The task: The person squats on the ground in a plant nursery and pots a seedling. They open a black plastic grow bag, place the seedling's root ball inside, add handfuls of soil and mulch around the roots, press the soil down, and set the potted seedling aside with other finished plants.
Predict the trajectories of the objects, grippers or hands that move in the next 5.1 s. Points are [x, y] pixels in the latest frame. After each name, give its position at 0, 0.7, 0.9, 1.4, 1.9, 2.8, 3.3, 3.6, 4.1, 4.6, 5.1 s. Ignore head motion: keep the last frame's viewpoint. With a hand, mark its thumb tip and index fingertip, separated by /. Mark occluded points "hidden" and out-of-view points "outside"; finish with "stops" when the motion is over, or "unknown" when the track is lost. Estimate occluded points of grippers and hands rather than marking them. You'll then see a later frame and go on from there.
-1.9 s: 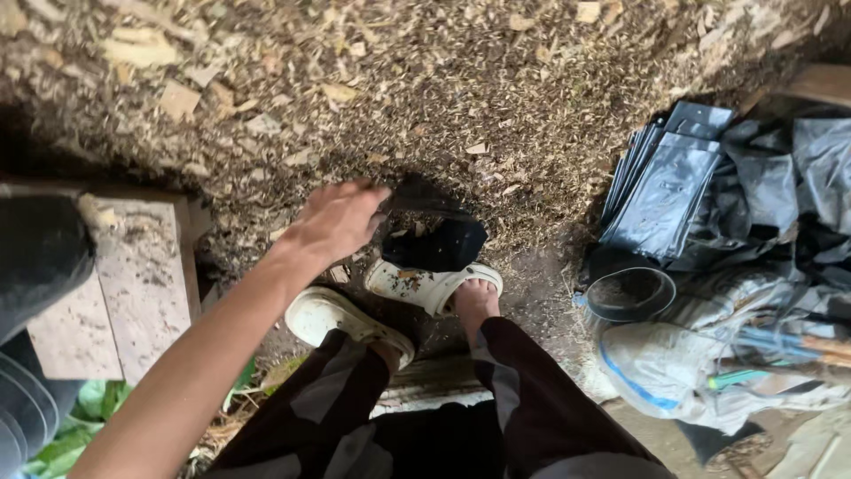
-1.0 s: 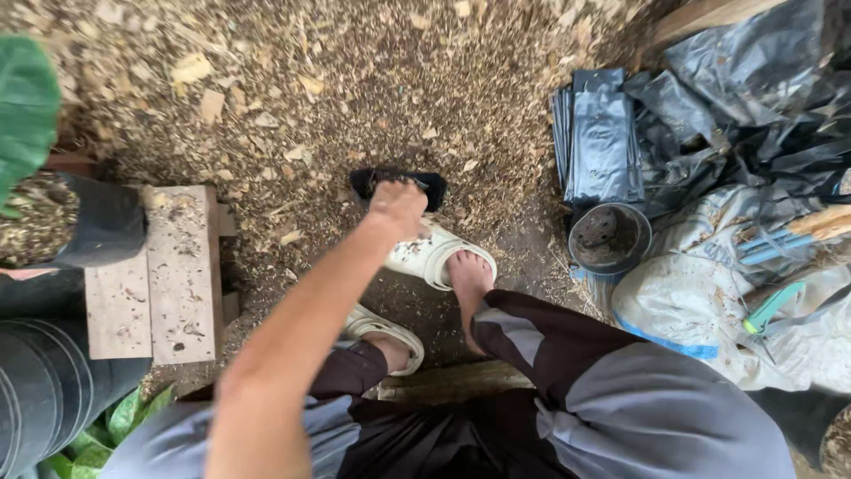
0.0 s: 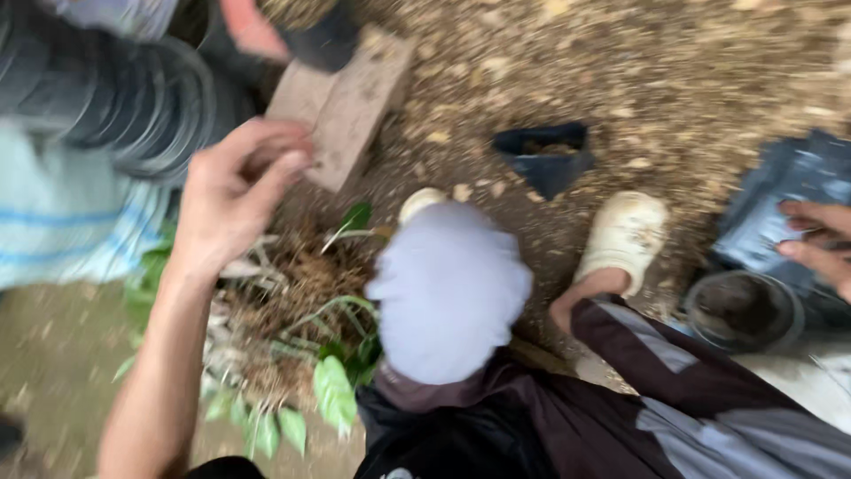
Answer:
bunch of bare-root seedlings: [246, 333] [246, 333] [246, 333] [231, 327] [238, 315] [73, 361] [240, 195] [424, 79] outside outside outside
left hand: [294, 160]/[299, 136] [222, 334]/[223, 348] [232, 315]/[216, 335] [252, 298]/[223, 326] [279, 271]/[204, 300] [136, 383]/[27, 417] [200, 223]/[56, 178] [403, 152]/outside outside outside [803, 466]/outside
right hand: [778, 242]/[782, 202] [443, 205]/[436, 184] [419, 210]/[413, 190] [413, 231]/[406, 214] [397, 253]/[387, 237] [409, 232]/[399, 215] [506, 179]/[503, 151] [728, 117]/[652, 93] outside outside outside

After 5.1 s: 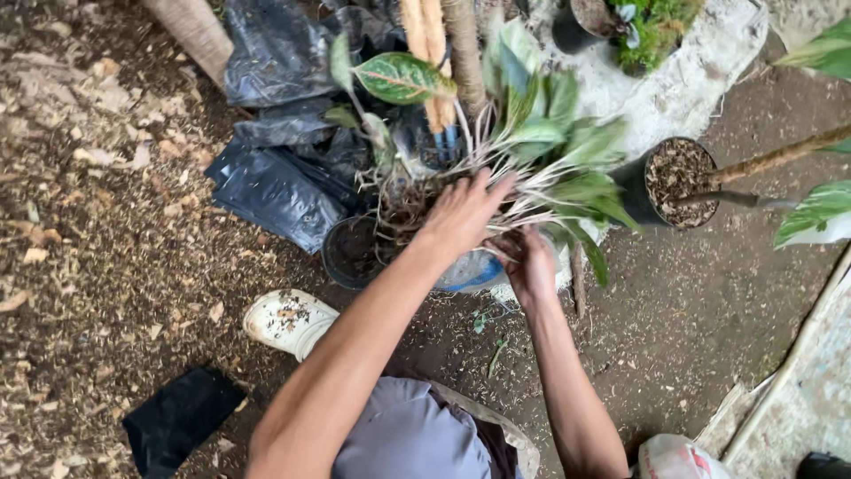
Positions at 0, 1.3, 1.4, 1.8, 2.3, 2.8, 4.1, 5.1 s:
black plastic grow bag: [179, 419] [179, 419] [179, 419] [179, 419] [179, 419] [179, 419] outside [147, 403]
bunch of bare-root seedlings: [499, 173] [494, 193] stops
seedling with three speckled leaves: [372, 133] [260, 116] [194, 126] outside outside [178, 376] outside [109, 388]
left hand: [472, 222]/[514, 168] [303, 146]/[300, 131] [241, 156]/[234, 138] outside outside [184, 420]/[168, 417] outside [141, 420]/[91, 426]
right hand: [527, 222]/[513, 217] [491, 256]/[490, 245] [493, 254]/[492, 244] [355, 270]/[350, 262] [213, 404]/[171, 440] [258, 380]/[228, 393] [94, 279]/[91, 261] [219, 397]/[178, 415]

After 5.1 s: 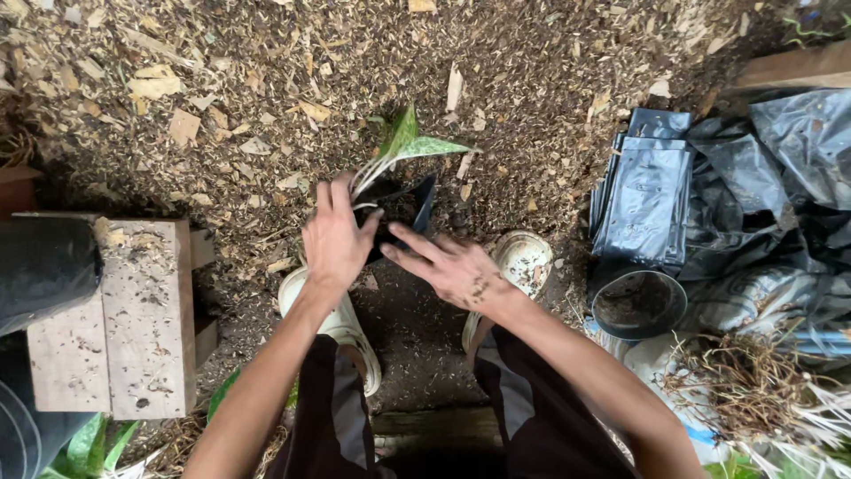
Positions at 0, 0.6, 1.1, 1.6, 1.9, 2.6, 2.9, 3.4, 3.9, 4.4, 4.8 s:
black plastic grow bag: [399, 213] [434, 237] [405, 243] [390, 210] [384, 232] [405, 227] [399, 227] [408, 223] [394, 222] [393, 234] [398, 236]
seedling with three speckled leaves: [383, 162] [416, 161] [438, 174] [352, 171] [358, 175] [381, 163] [402, 170] [413, 167] [362, 190] [354, 175] [449, 231]
left hand: [374, 212]/[347, 176] [385, 197]/[382, 193] [388, 196]/[393, 192] [374, 238]/[324, 217] [340, 252]/[332, 211] [362, 227]/[351, 185] [362, 224]/[357, 195] [362, 219]/[374, 200] [369, 234]/[355, 242] [335, 226]/[338, 223] [431, 276]/[446, 247]
right hand: [432, 265]/[402, 245] [482, 272]/[470, 263] [425, 302]/[420, 287] [412, 242]/[395, 236] [435, 243]/[432, 247] [424, 243]/[382, 240] [409, 237]/[384, 212] [426, 264]/[399, 253] [393, 236]/[369, 215] [426, 251]/[406, 244] [474, 231]/[465, 212]

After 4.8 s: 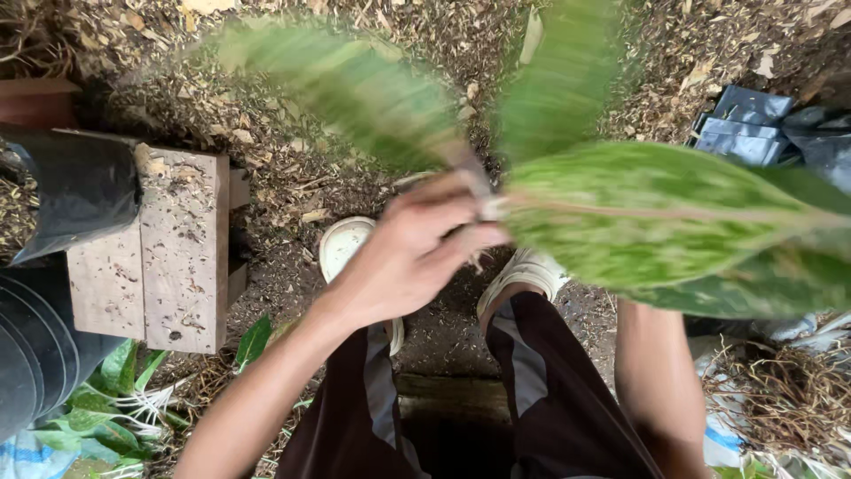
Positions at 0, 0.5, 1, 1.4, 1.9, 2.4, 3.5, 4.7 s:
black plastic grow bag: [447, 199] [453, 202] [487, 164] [494, 156] [487, 158] [470, 194] [459, 186] [476, 197]
seedling with three speckled leaves: [512, 200] [756, 207] [568, 95] stops
left hand: [497, 247]/[515, 218] [372, 194]/[408, 166] [444, 195]/[438, 189] [465, 188]/[454, 170] [435, 198]/[433, 179] [425, 228]/[453, 198] [404, 233]/[416, 224] [440, 211]/[465, 186]
right hand: [538, 203]/[531, 181] [718, 194]/[692, 184] [584, 194]/[582, 200] [468, 200]/[478, 195] [480, 196]/[486, 199] [500, 235]/[495, 232] [476, 222]/[454, 222] [641, 97]/[672, 36]

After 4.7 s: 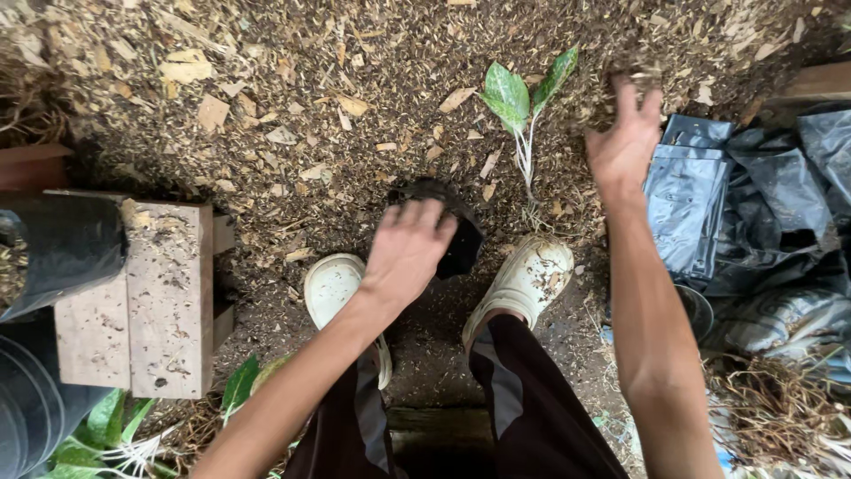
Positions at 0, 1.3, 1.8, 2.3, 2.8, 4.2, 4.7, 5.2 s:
black plastic grow bag: [449, 229] [415, 223] [428, 228] [407, 232] stops
seedling with three speckled leaves: [525, 126] [525, 126] [531, 129] [637, 178] [504, 199] [434, 288] [437, 297] [443, 294]
left hand: [418, 244]/[440, 219] [396, 253]/[400, 231] [401, 245]/[409, 233] [376, 229]/[382, 213] [403, 240]/[407, 216] [385, 268]/[430, 253] [407, 264]/[433, 249] [416, 265]/[430, 257]
right hand: [596, 128]/[616, 75] [439, 230]/[445, 232] [521, 172]/[526, 168] [558, 229]/[565, 218] [447, 219]/[446, 209] [543, 181]/[545, 145] [422, 239]/[413, 211] [411, 180]/[419, 169]

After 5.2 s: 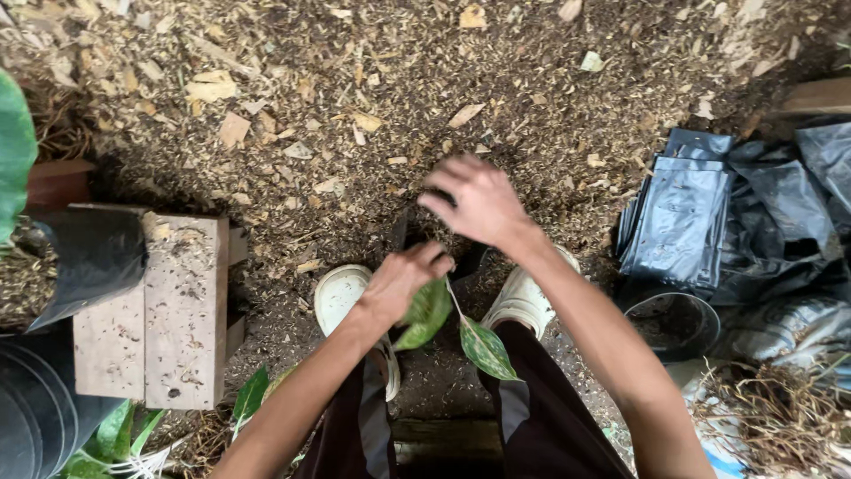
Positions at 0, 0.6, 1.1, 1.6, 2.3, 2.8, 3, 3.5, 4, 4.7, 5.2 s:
seedling with three speckled leaves: [452, 306] [451, 236] [444, 207] [437, 217] [445, 290] [448, 306] [451, 307] [446, 309] [444, 315] [443, 310] [447, 306]
left hand: [424, 277]/[438, 269] [422, 240]/[436, 233] [422, 226]/[427, 218] [413, 234]/[430, 216] [429, 271]/[443, 247] [394, 288]/[443, 255] [392, 291]/[433, 272] [407, 285]/[438, 260] [415, 283]/[434, 270] [408, 274]/[431, 266] [410, 269]/[437, 256]
right hand: [421, 194]/[429, 183] [523, 228]/[516, 179] [521, 228]/[520, 195] [451, 278]/[447, 262] [517, 227]/[572, 183] [517, 223]/[523, 187] [446, 242]/[447, 203] [456, 254]/[443, 218] [446, 246]/[427, 233] [464, 242]/[437, 226] [476, 243]/[462, 231]

